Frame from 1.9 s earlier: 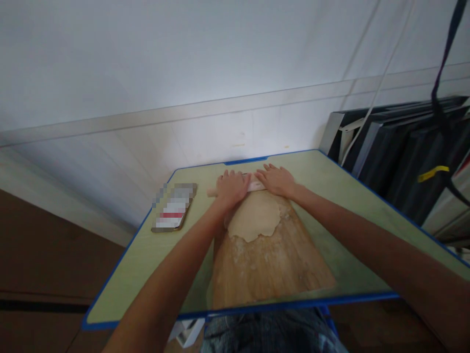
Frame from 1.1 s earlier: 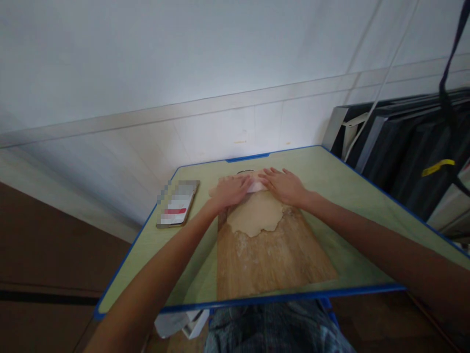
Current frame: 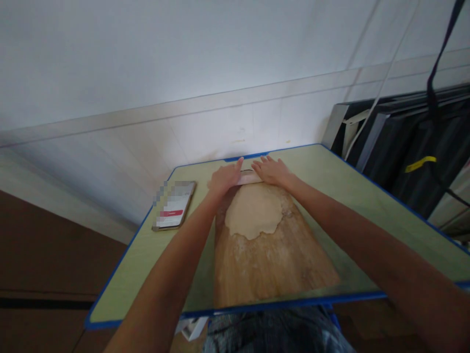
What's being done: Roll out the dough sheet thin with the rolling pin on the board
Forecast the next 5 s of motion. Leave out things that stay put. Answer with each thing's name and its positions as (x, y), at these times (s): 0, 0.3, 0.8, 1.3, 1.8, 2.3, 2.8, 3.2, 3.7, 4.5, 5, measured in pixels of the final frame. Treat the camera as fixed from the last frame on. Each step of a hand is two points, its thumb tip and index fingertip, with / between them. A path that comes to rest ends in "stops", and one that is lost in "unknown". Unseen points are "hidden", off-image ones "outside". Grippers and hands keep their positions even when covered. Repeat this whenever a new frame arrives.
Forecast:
wooden rolling pin: (248, 177) (247, 178) (248, 187) (246, 184) (245, 179) (246, 189) (244, 178) (244, 178) (246, 186) stops
left hand: (242, 165)/(238, 171) (243, 163)/(237, 173) (241, 185)/(235, 180) (241, 179)/(238, 178) (237, 177)/(236, 172) (241, 192)/(234, 180) unknown
right hand: (253, 167)/(253, 164) (253, 170)/(253, 169) (254, 187)/(253, 173) (251, 179)/(250, 175) (249, 174)/(247, 168) (255, 189)/(252, 183) (247, 173)/(246, 166) (246, 175)/(249, 175) (253, 194)/(251, 176) (259, 211)/(261, 187) (250, 172)/(250, 167)

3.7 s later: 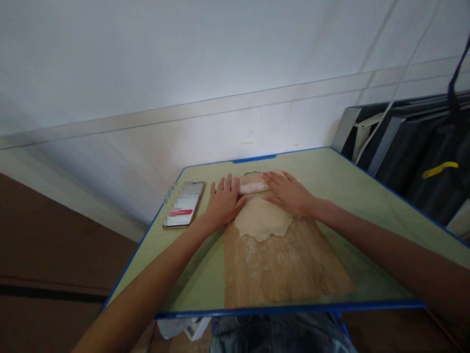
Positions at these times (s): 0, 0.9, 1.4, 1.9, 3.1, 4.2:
left hand: (247, 195)/(238, 180) (248, 208)/(234, 207) (246, 208)/(233, 194) (243, 176)/(238, 178) (243, 192)/(238, 186) (241, 177)/(242, 175)
right hand: (262, 196)/(260, 178) (268, 213)/(270, 189) (260, 174)/(258, 169) (256, 165)/(261, 171) (263, 189)/(268, 188) (259, 171)/(256, 168)

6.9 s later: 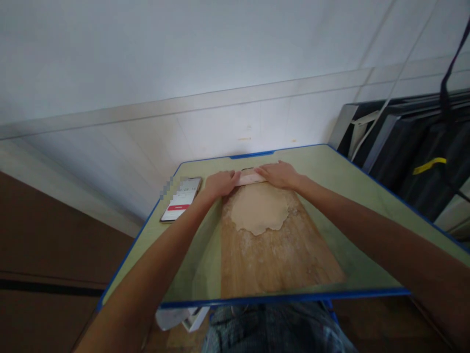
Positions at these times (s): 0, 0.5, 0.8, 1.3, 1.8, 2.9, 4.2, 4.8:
wooden rolling pin: (250, 177) (254, 187) (248, 175) (253, 187) (251, 177) (247, 188) (250, 183) (251, 196)
right hand: (255, 171)/(257, 172) (267, 198)/(266, 176) (254, 166)/(253, 164) (262, 200)/(267, 181) (260, 172)/(259, 170) (261, 189)/(264, 187) (250, 175)/(250, 175) (265, 190)/(263, 190)

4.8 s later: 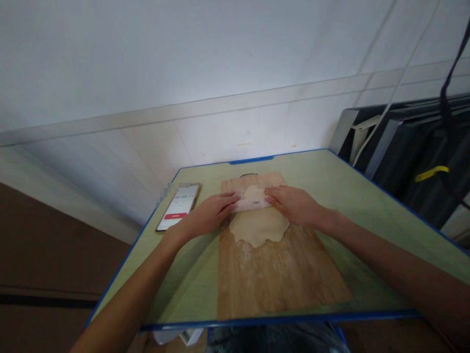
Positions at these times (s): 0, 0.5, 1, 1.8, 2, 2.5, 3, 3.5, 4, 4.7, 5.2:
left hand: (238, 204)/(243, 201) (236, 200)/(234, 199) (241, 198)/(240, 195) (237, 206)/(236, 195) (237, 212)/(235, 202) (234, 206)/(227, 211) (233, 202)/(226, 210) (239, 216)/(227, 213) (239, 205)/(230, 207) (229, 198)/(226, 210) (230, 203)/(226, 213)
right hand: (266, 198)/(264, 197) (262, 198)/(262, 197) (269, 203)/(262, 192) (272, 208)/(266, 197) (275, 210)/(268, 199) (276, 199)/(279, 199) (276, 197)/(281, 199) (277, 207)/(283, 201) (280, 200)/(287, 200) (287, 190)/(290, 201) (288, 192)/(290, 202)

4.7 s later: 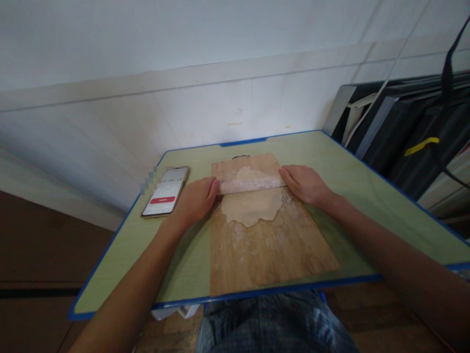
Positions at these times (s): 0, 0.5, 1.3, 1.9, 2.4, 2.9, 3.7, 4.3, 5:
wooden rolling pin: (250, 184) (251, 185) (251, 187) (251, 193) (251, 192) (253, 198) (252, 192) (254, 202) (254, 210)
left hand: (219, 181)/(215, 194) (220, 185)/(216, 196) (221, 189)/(216, 199) (224, 205)/(215, 205) (234, 169)/(231, 173) (239, 176)/(238, 179) (233, 171)/(228, 175) (241, 185)/(238, 179) (241, 197)/(238, 186)
right hand: (279, 171)/(282, 183) (280, 173)/(282, 183) (281, 176)/(282, 184) (284, 188)/(285, 191) (253, 167)/(248, 164) unknown

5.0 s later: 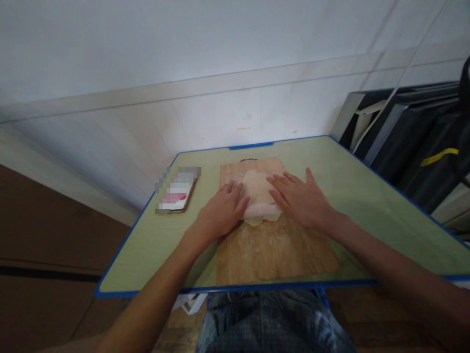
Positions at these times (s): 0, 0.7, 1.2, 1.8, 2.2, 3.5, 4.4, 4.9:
wooden rolling pin: (259, 211) (257, 201) (259, 210) (260, 220) (258, 198) (260, 210) (258, 214) (258, 198)
left hand: (247, 197)/(244, 187) (242, 186)/(243, 183) (250, 195)/(242, 183) (250, 215)/(243, 196) (245, 172)/(244, 174) (247, 200)/(246, 194) (247, 206)/(242, 186) (244, 177)/(239, 169)
right hand: (272, 191)/(267, 179) (265, 184)/(264, 175) (264, 197)/(261, 180) (268, 223)/(263, 200) (264, 177)/(259, 175) (268, 208)/(264, 192) (267, 209)/(263, 193) (265, 177)/(263, 174)

